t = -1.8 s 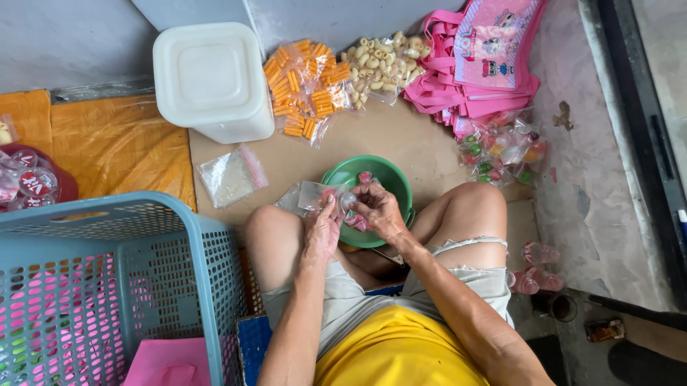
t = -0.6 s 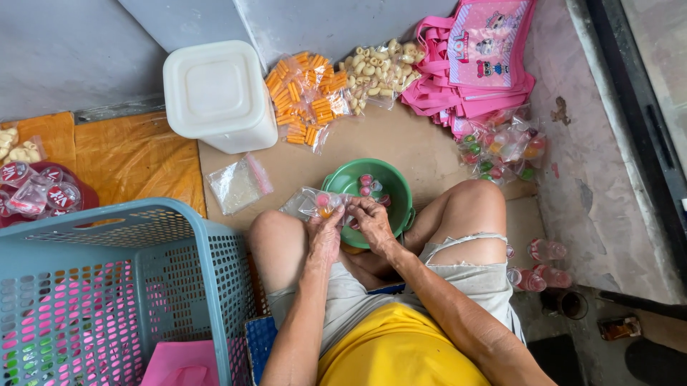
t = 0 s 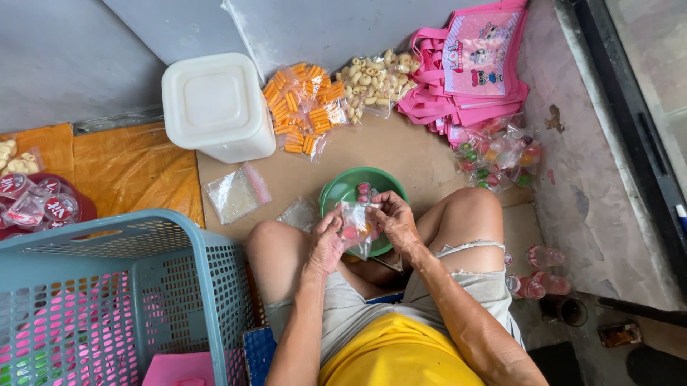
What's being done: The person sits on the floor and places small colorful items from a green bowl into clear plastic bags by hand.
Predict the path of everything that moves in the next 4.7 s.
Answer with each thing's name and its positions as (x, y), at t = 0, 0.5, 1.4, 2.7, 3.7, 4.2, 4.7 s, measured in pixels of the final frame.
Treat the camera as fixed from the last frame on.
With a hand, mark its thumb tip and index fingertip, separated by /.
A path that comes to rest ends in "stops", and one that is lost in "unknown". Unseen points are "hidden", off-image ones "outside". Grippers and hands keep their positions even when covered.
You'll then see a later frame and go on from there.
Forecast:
small clear plastic bag: (356, 227) (351, 224) (354, 224) (354, 231) (357, 231) (376, 217) (507, 175)
pink jelly cup: (349, 233) (345, 232) (346, 232) (349, 236) (350, 240) (370, 227) hidden
orange jelly cup: (371, 233) (362, 224) (363, 224) (364, 230) (367, 229) (385, 219) hidden
left hand: (335, 216)/(339, 210) (345, 212)/(342, 215) (346, 211)/(346, 215) (351, 215)/(351, 217) (344, 214)/(345, 217) (369, 221)/(358, 211) (307, 188)/(296, 186)
right hand: (367, 209)/(371, 203) (364, 211)/(369, 202) (362, 210)/(370, 202) (356, 216)/(366, 203) (366, 211)/(374, 203) (389, 199)/(388, 203) (510, 172)/(514, 170)

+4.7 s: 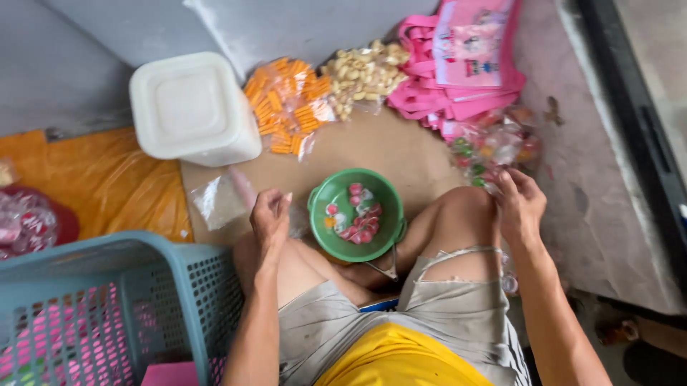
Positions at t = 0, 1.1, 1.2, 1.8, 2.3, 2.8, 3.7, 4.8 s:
small clear plastic bag: hidden hidden hidden (305, 237) (333, 220) (348, 220) (311, 217) (298, 215)
bunch of empty clear plastic bags: (294, 221) (268, 210) (266, 214) (277, 224) (254, 213) (275, 225) (239, 231) (239, 231)
left hand: (288, 197)/(277, 194) (256, 196)/(255, 190) (257, 202)/(256, 197) (279, 211)/(274, 209) (243, 206)/(235, 199) (267, 216)/(271, 208) (323, 226)/(316, 222) (309, 214)/(308, 219)
right hand: (501, 174)/(506, 171) (393, 210)/(399, 197) (342, 226)/(349, 207) (315, 236)/(323, 233) (343, 221)/(340, 219) (362, 221)/(360, 217) (346, 206)/(346, 210) (356, 230)/(362, 225)

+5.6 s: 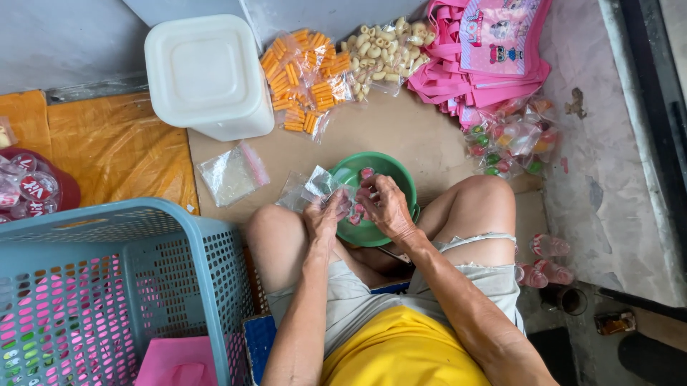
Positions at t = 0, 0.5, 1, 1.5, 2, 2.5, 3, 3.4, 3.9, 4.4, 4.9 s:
small clear plastic bag: (327, 189) (324, 190) (313, 190) (312, 190) (318, 188) (321, 187) (316, 190) (316, 189) (325, 199) (324, 199) (326, 207)
pink jelly cup: (364, 193) (347, 194) (317, 185) (319, 186) (327, 186) (328, 185) (325, 185) (324, 184) (334, 193) (332, 193) (331, 202)
left hand: (339, 189)/(336, 195) (351, 196)/(340, 191) (326, 188)/(317, 183) (325, 187)/(321, 182) (335, 189)/(326, 180) (340, 189)/(330, 180) (332, 187)/(325, 186) (329, 186)/(326, 184) (337, 198)/(334, 192) (341, 206)/(339, 199) (350, 209)/(337, 192)
right hand: (354, 198)/(359, 186) (355, 201)/(357, 197) (351, 182)/(347, 177) (346, 218)/(348, 212) (342, 199)/(350, 190) (343, 198)/(343, 194) (355, 215)/(349, 209) (351, 197)/(354, 185) (347, 205)/(355, 200) (356, 209)/(359, 201) (356, 210)/(350, 205)

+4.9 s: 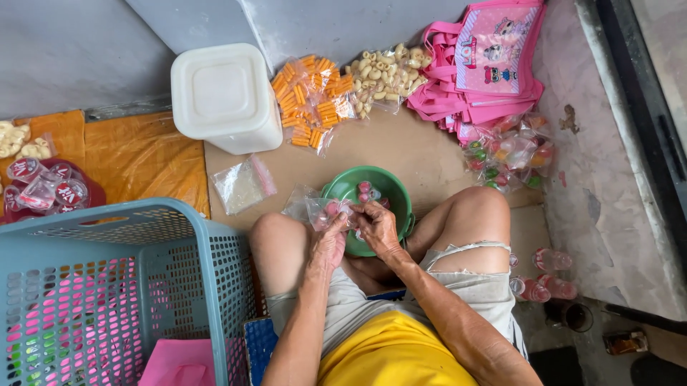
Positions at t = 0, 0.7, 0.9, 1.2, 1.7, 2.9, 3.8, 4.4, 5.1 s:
small clear plastic bag: (327, 212) (330, 215) (332, 213) (330, 211) (331, 204) (360, 222) stops
pink jelly cup: (332, 208) (333, 210) (332, 208) (331, 206) (331, 202) (350, 235) stops
orange jelly cup: hidden (346, 224) (347, 222) (342, 219) hidden hidden (371, 226) (368, 229) (368, 232)
left hand: (349, 215)/(339, 200) (342, 208)/(339, 197) (345, 208)/(342, 198) (337, 208)/(335, 202) (347, 208)/(340, 203) (352, 215)/(350, 208) (352, 210)/(354, 213) (356, 210)/(357, 213) (360, 215)/(360, 220)
right hand: (355, 216)/(350, 211) (350, 208)/(350, 206) (347, 204)/(351, 209) (346, 212)/(353, 209) (350, 215)/(352, 208) (371, 210)/(378, 200) (376, 207)/(383, 199) (371, 210)/(378, 202) (367, 215)/(378, 205)

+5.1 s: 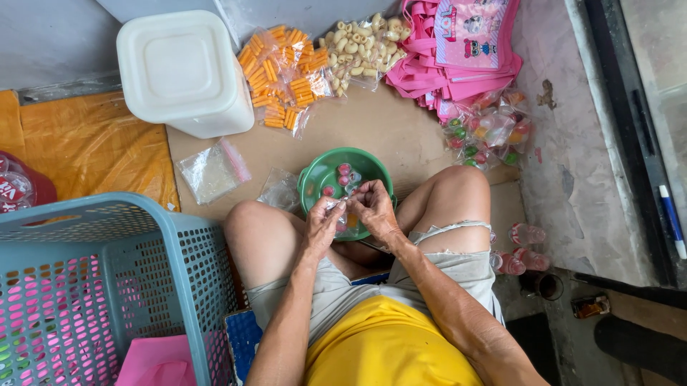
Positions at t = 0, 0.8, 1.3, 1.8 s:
left hand: (344, 203)/(344, 208) (339, 202)/(327, 196) (337, 201)/(325, 198) (325, 198)/(317, 197)
right hand: (351, 202)/(362, 190) (360, 195)/(372, 189) (348, 201)/(349, 201) (351, 201)/(351, 203)

